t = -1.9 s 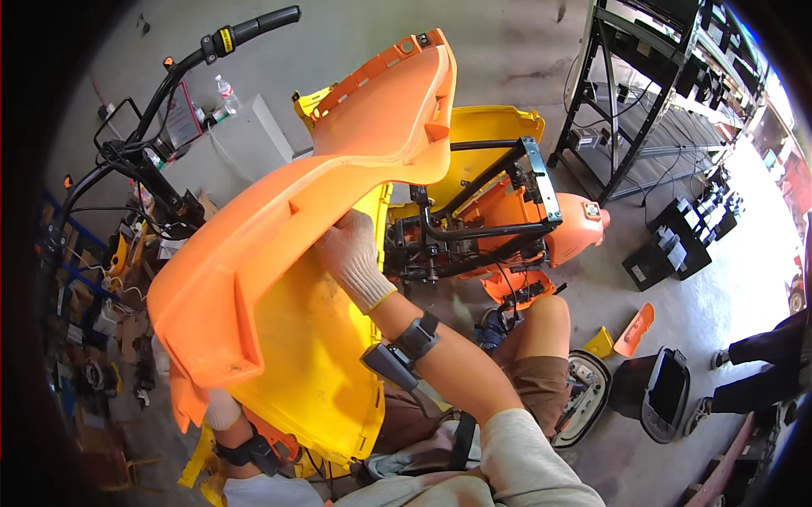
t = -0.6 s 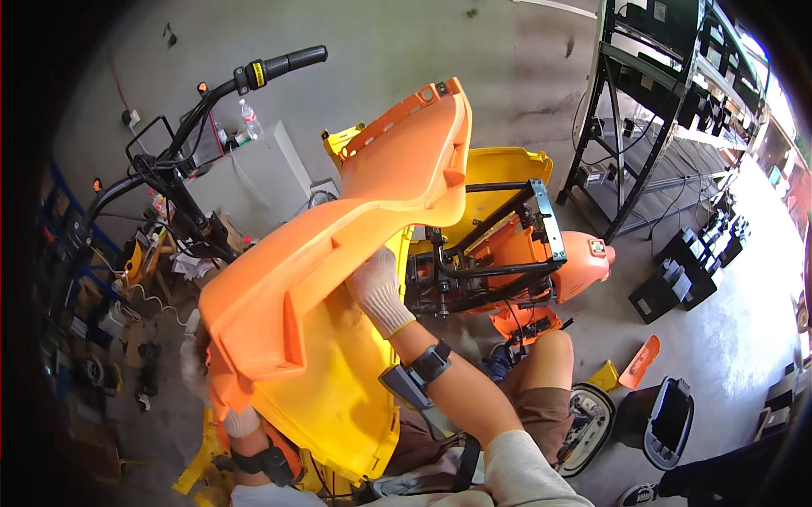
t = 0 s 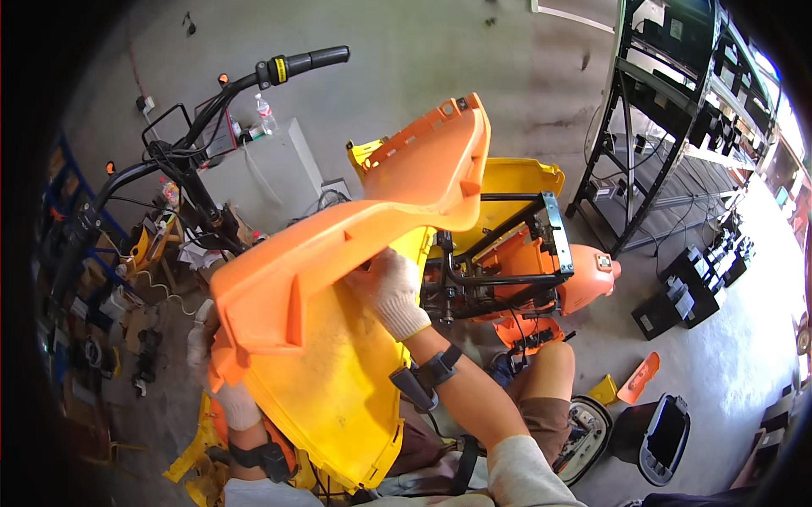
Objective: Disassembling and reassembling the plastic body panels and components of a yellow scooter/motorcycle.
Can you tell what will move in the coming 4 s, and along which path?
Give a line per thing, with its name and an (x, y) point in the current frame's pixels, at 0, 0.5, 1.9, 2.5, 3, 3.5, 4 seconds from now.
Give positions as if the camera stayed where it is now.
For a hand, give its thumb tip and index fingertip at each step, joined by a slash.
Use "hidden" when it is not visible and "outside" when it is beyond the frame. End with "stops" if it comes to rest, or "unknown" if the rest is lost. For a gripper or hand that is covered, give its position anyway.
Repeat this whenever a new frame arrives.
large curved orange body panel: (362, 234) (257, 188) (459, 210) (498, 236) (463, 266) (319, 383) (276, 467)
yellow side fairing panel: (340, 380) (323, 313) (386, 179) (422, 216) (383, 230) (253, 371) outside
left hand: (199, 334)/(211, 308) (197, 299)/(203, 293) (349, 271)/(356, 242) (383, 292)/(386, 254) (344, 298)/(333, 256) (268, 436)/(229, 412) outside
right hand: (350, 259)/(363, 263) (549, 339)/(540, 340) (560, 216)/(532, 211) (571, 271)/(559, 245) (545, 272)/(532, 247) (401, 402)/(373, 352) (276, 486)/(273, 463)

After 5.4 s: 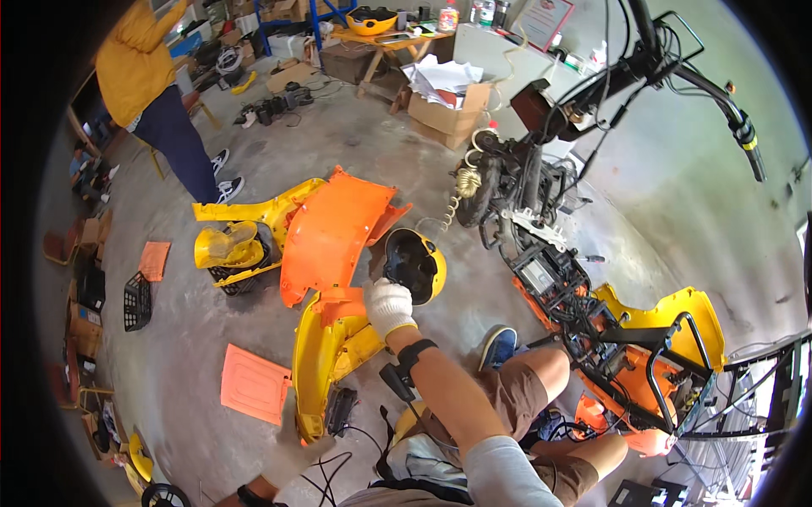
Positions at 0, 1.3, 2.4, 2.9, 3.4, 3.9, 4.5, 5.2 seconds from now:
large curved orange body panel: (343, 303) (420, 304) (274, 327) stops
yellow side fairing panel: (672, 327) (672, 327) (672, 327) (672, 327) (672, 327) (672, 327) (677, 321) (656, 301)
left hand: (325, 438)/(296, 392) (262, 420)/(260, 417) (319, 310)/(317, 304) (409, 294)/(407, 293) (663, 380)/(657, 374) (669, 380)/(668, 379) (614, 303)/(612, 299) (618, 303)/(615, 299)
right hand: (373, 298)/(374, 294) (456, 331)/(458, 314) (511, 386)/(506, 376) (626, 469)/(627, 460) (693, 436)/(691, 428) (712, 379)/(728, 371) (719, 358)/(721, 360) (707, 352)/(701, 360)

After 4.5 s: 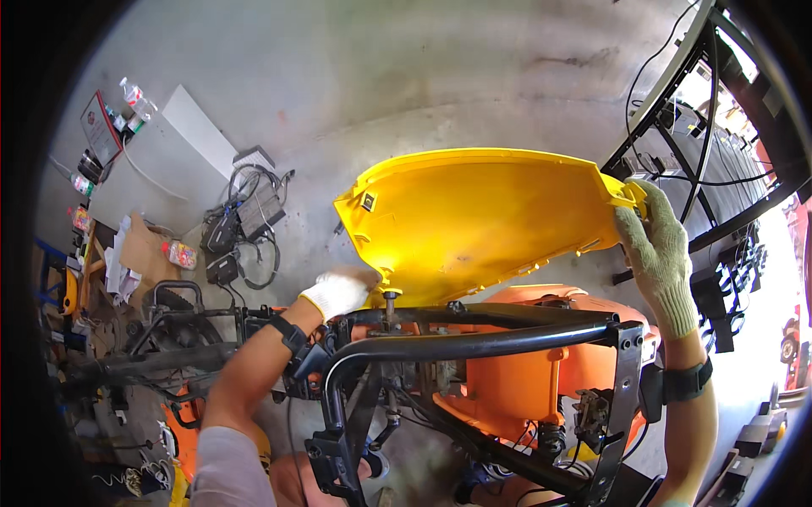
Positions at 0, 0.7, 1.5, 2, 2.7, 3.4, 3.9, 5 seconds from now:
yellow side fairing panel: (469, 218) (436, 195) (420, 232) (307, 162) hidden outside (234, 506) outside
left hand: (367, 292)/(365, 285) (382, 273)/(378, 267) (347, 261)/(346, 259) (234, 227)/(233, 224) unknown
right hand: (619, 210)/(630, 191) (581, 218)/(584, 230) outside/(509, 482) (504, 503)/(519, 486) (520, 481)/(553, 465) (510, 447)/(547, 442) (513, 454)/(544, 450) outside

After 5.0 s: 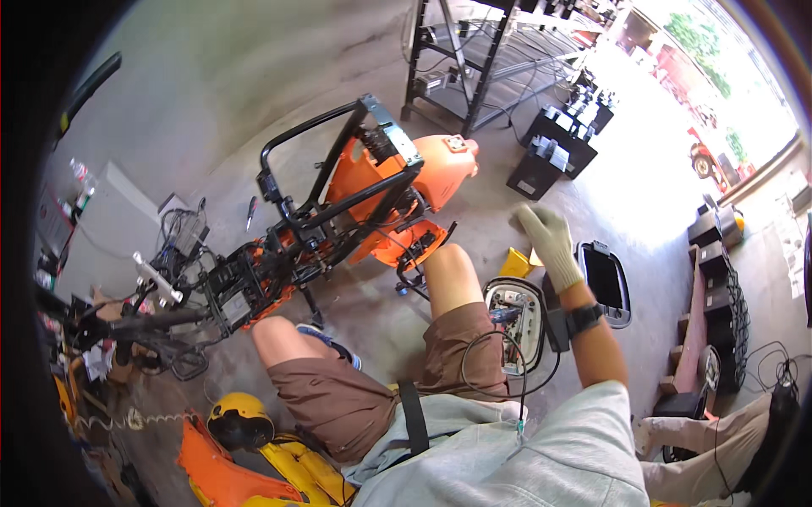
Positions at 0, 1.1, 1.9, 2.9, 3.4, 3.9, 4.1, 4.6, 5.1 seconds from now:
blue cordless drill: (505, 318) (484, 330) (499, 312) (351, 342) (375, 394) (382, 394) (388, 381) (409, 325) (422, 324)
left hand: (262, 466)/(269, 471) (344, 291)/(343, 306) (331, 330)/(335, 339) (388, 368)/(393, 348) (375, 396)/(385, 387) (407, 408)/(391, 376) (402, 390)/(402, 370) (429, 342)/(430, 327) (433, 342)/(428, 330)
right hand: (523, 211)/(518, 219) (504, 347)/(508, 349) (510, 328)/(505, 330) (425, 329)/(414, 340) (432, 301)/(430, 337) (436, 297)/(447, 335) (443, 279)/(456, 319) (463, 248)/(468, 278) (465, 255)/(452, 262)

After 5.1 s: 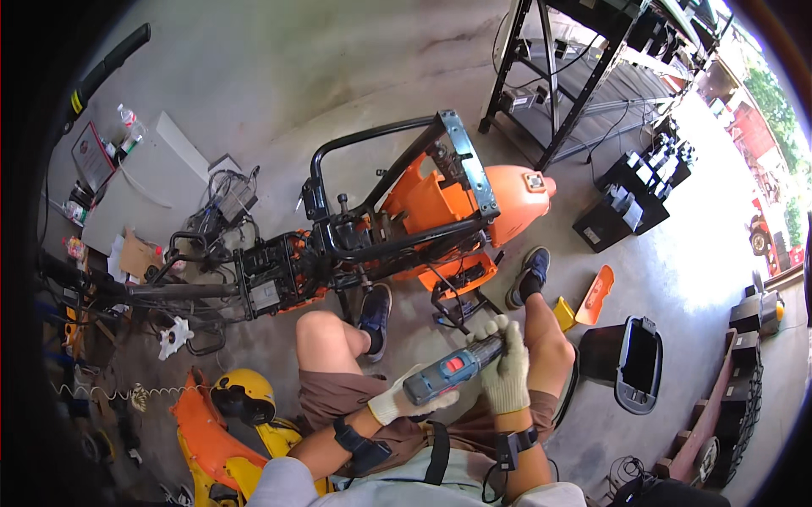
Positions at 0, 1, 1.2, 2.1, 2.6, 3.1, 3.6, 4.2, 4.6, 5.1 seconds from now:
blue cordless drill: (452, 370) (443, 332) (488, 342) (534, 397) (543, 391) hidden hidden hidden hidden hidden
orange tail panel with wired light: (459, 274) (459, 274) (459, 274) (459, 274) (459, 274) (459, 274) (462, 277) (464, 293) (456, 320) (451, 325)
left hand: (457, 400)/(456, 384) (461, 346)/(482, 329) (516, 387)/(512, 350) (469, 356)/(472, 354) (474, 373)/(474, 365) (486, 374)/(492, 345) (431, 345)/(424, 347) (441, 341)/(426, 333) (437, 329)/(430, 321) (437, 338)/(431, 331)
right hand: (517, 320)/(502, 325) (478, 405)/(466, 383) (516, 427)/(498, 400) (530, 422)/(531, 430) (537, 427)/(536, 432) (591, 336)/(577, 329) (474, 289)/(470, 296) (470, 313)/(471, 317) (465, 346)/(465, 347) (466, 348)/(466, 346)

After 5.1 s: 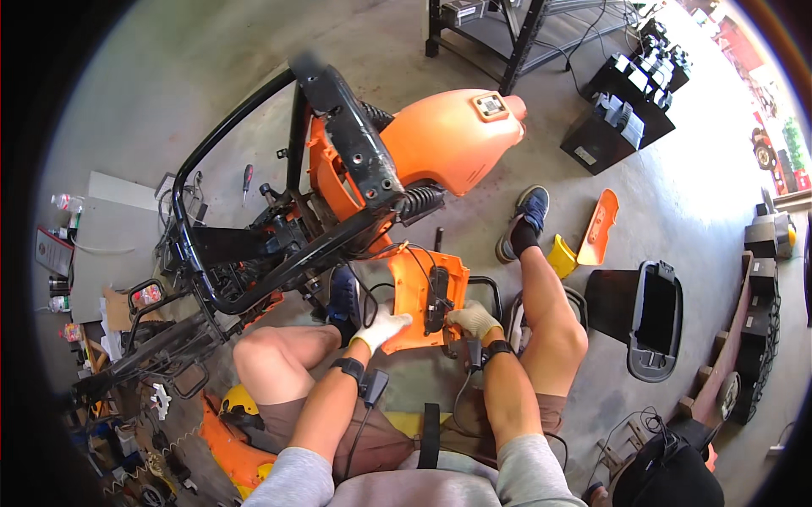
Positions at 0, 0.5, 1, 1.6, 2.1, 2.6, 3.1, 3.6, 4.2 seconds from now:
left hand: (411, 318)/(405, 307) (402, 324)/(396, 325) (403, 315)/(400, 322) (388, 325)/(390, 337) (411, 326)/(407, 322) (419, 321)/(409, 315) (420, 319)/(407, 309) stops
right hand: (448, 320)/(449, 317) (441, 329)/(450, 332) (462, 362)/(468, 357) (466, 293)/(468, 277) (479, 308)/(478, 294) (460, 330)/(458, 325) (453, 326)/(458, 331) (443, 326)/(452, 323) (446, 331)/(448, 324)

